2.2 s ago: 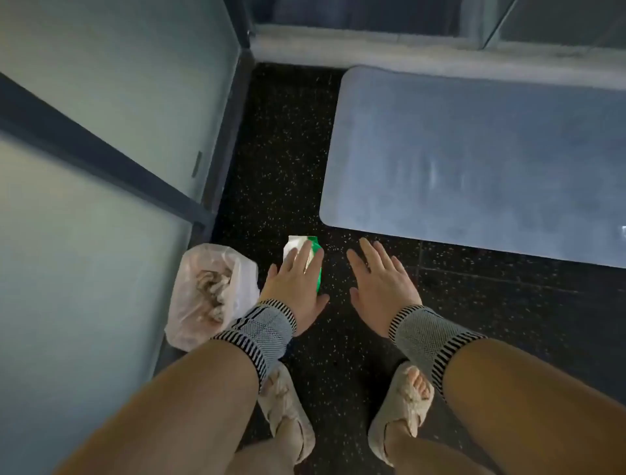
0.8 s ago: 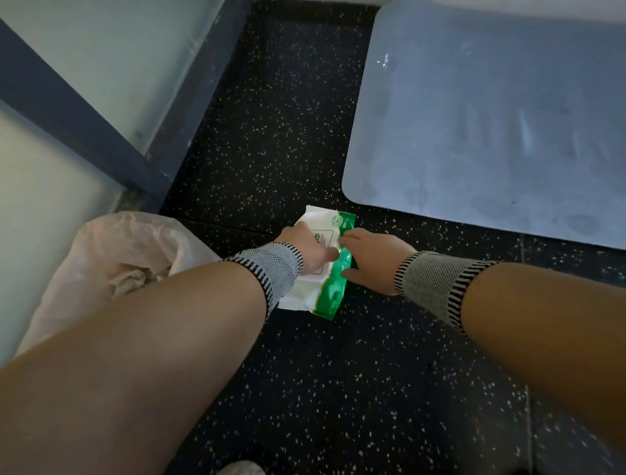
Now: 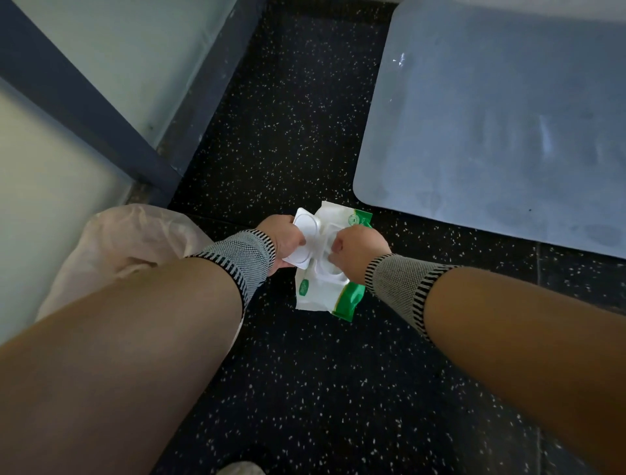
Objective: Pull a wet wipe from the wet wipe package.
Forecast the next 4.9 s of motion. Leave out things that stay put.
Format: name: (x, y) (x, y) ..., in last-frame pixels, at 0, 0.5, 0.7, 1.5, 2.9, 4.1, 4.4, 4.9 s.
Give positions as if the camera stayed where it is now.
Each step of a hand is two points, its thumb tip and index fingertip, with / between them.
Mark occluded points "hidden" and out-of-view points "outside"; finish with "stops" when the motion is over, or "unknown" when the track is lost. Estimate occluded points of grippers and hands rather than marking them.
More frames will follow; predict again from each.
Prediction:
white and green wet wipe package: (331, 261) (330, 261) (329, 261) (333, 261) (335, 261) (346, 257) (345, 255) (297, 299)
white wet wipe: hidden hidden hidden hidden (344, 219) (375, 234) (369, 242) (325, 295)
left hand: (303, 243)/(308, 228) (302, 250)/(305, 239) (298, 248)/(303, 238) (330, 242)/(328, 238) (319, 213)/(312, 196) (342, 283)/(346, 242) (349, 276)/(350, 242) (279, 292)/(288, 281)
right hand: (334, 249)/(340, 251) (332, 251)/(337, 258) (327, 253)/(336, 261) (358, 239)/(356, 236) (342, 208)/(340, 213) (391, 218)/(379, 205) (365, 216)/(374, 231) (327, 281)/(317, 268)

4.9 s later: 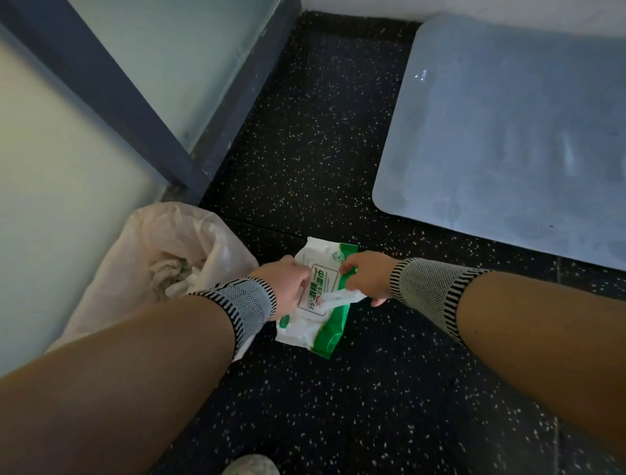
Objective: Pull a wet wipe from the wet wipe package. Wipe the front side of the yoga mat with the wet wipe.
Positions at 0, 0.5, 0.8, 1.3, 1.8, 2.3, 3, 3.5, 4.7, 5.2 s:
white and green wet wipe package: (317, 297) (364, 309) (364, 309) (364, 309) (364, 309) (364, 309) hidden hidden hidden hidden
white wet wipe: (341, 298) (402, 220) (429, 196) hidden hidden hidden hidden hidden hidden hidden
left hand: (297, 293)/(307, 282) (383, 203)/(387, 237) (432, 194)/(426, 195) unknown
right hand: (344, 284)/(334, 272) (412, 215)/(401, 208) (429, 206)/(441, 198) unknown

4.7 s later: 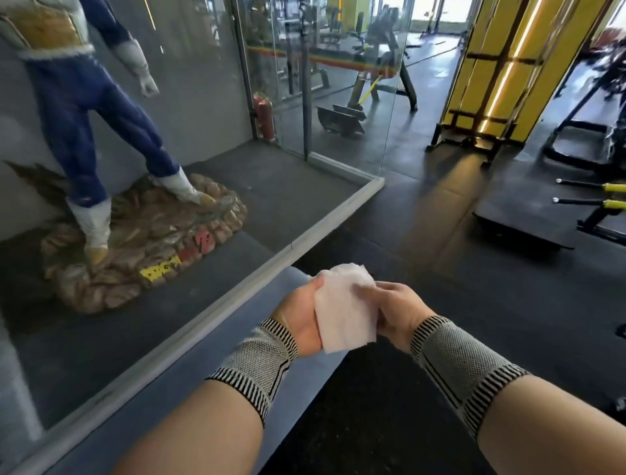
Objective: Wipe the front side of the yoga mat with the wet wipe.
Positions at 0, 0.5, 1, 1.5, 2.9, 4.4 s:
white wet wipe: (345, 309) (364, 241) (389, 194) (381, 174) (309, 276) (290, 277)
left hand: (323, 275)/(351, 286) (350, 236)/(343, 226) (382, 191)/(378, 197) (373, 167)/(376, 172) (315, 284)/(310, 285) (316, 294)/(297, 289)
right hand: (354, 282)/(352, 290) (375, 228)/(375, 214) (393, 180)/(398, 180) (382, 177)/(377, 173) (310, 275)/(309, 275) (294, 274)/(289, 276)

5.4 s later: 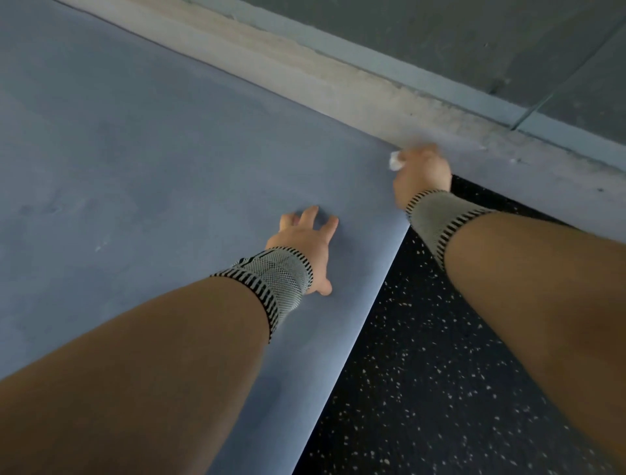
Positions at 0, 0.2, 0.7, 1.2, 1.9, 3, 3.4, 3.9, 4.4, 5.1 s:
white wet wipe: (396, 161) (373, 189) (402, 181) (345, 224) (342, 230) (319, 251) (308, 270) (352, 279) (330, 280) (323, 307)
left hand: (328, 291)/(334, 217) (328, 291)/(333, 216) (329, 291)/(333, 217) (328, 291)/(331, 216) (330, 290)/(331, 215) (285, 300)/(301, 243) (286, 298)/(302, 246) (282, 294)/(297, 255) (270, 315)/(289, 267) (227, 346)/(258, 303)
right hand: (410, 171)/(397, 156) (391, 194)/(374, 186) (417, 190)/(405, 177) (362, 227)/(347, 221) (355, 239)/(337, 226) (334, 264)/(316, 254) (322, 285)/(307, 267) (360, 294)/(354, 278) (335, 291)/(332, 278) (329, 322)/(317, 306)

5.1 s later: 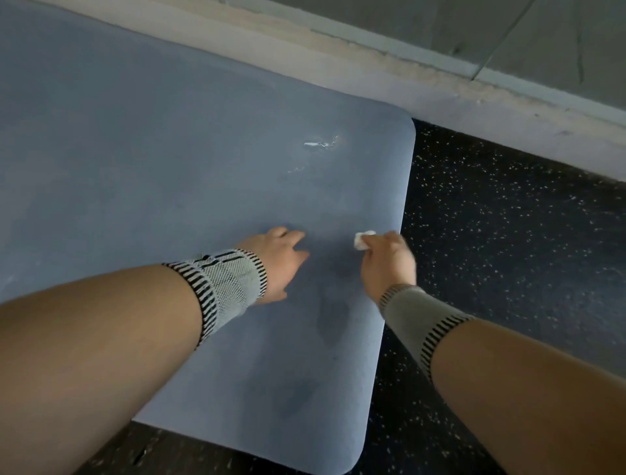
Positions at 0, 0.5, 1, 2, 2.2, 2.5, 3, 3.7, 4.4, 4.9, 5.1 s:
white wet wipe: (363, 240) (322, 284) (353, 291) (310, 348) (352, 323) (345, 346) (292, 378) (321, 427) (306, 462) (243, 437) (268, 390)
left hand: (289, 291)/(304, 251) (296, 303)/(305, 257) (295, 316)/(302, 271) (290, 380)/(304, 329) (288, 384)/(298, 327) (275, 392)/(282, 330) (265, 413)/(278, 343) (271, 427)/(299, 353) (245, 415)/(269, 334) (230, 389)/(239, 317) (211, 389)/(210, 315)
right hand: (372, 250)/(356, 242) (330, 285)/(321, 283) (363, 295)/(352, 293) (323, 355)/(310, 353) (362, 331)/(352, 322) (357, 353)/(343, 352) (301, 383)/(291, 377) (330, 422)/(310, 420) (307, 448)/(295, 445) (249, 423)/(236, 421) (285, 387)/(270, 383)

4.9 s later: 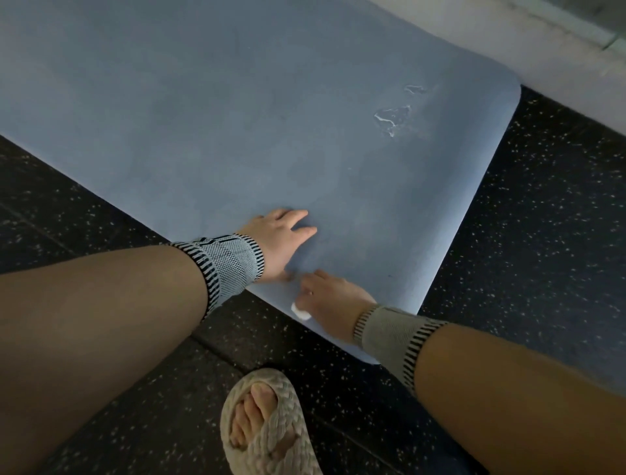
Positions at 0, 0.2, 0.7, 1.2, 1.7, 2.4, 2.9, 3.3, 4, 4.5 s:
white wet wipe: (301, 310) (328, 284) (303, 313) (291, 282) (348, 238) (330, 231) (379, 203) (387, 194) (376, 184) (399, 159)
left hand: (297, 274)/(315, 221) (282, 270)/(291, 214) (286, 247)/(291, 214) (273, 240)/(289, 214) (290, 240)/(291, 215) (300, 230)/(304, 198) (302, 221)/(304, 196) (310, 209)/(305, 196) (334, 184)/(346, 152) (349, 167)/(351, 142)
right hand: (309, 301)/(298, 298) (342, 285)/(330, 280) (313, 311)/(304, 310) (297, 281)/(291, 281) (360, 242)/(351, 234) (340, 235)/(330, 229) (393, 208)/(383, 203) (401, 199)/(389, 195) (388, 193)/(379, 187) (412, 161)/(401, 161)

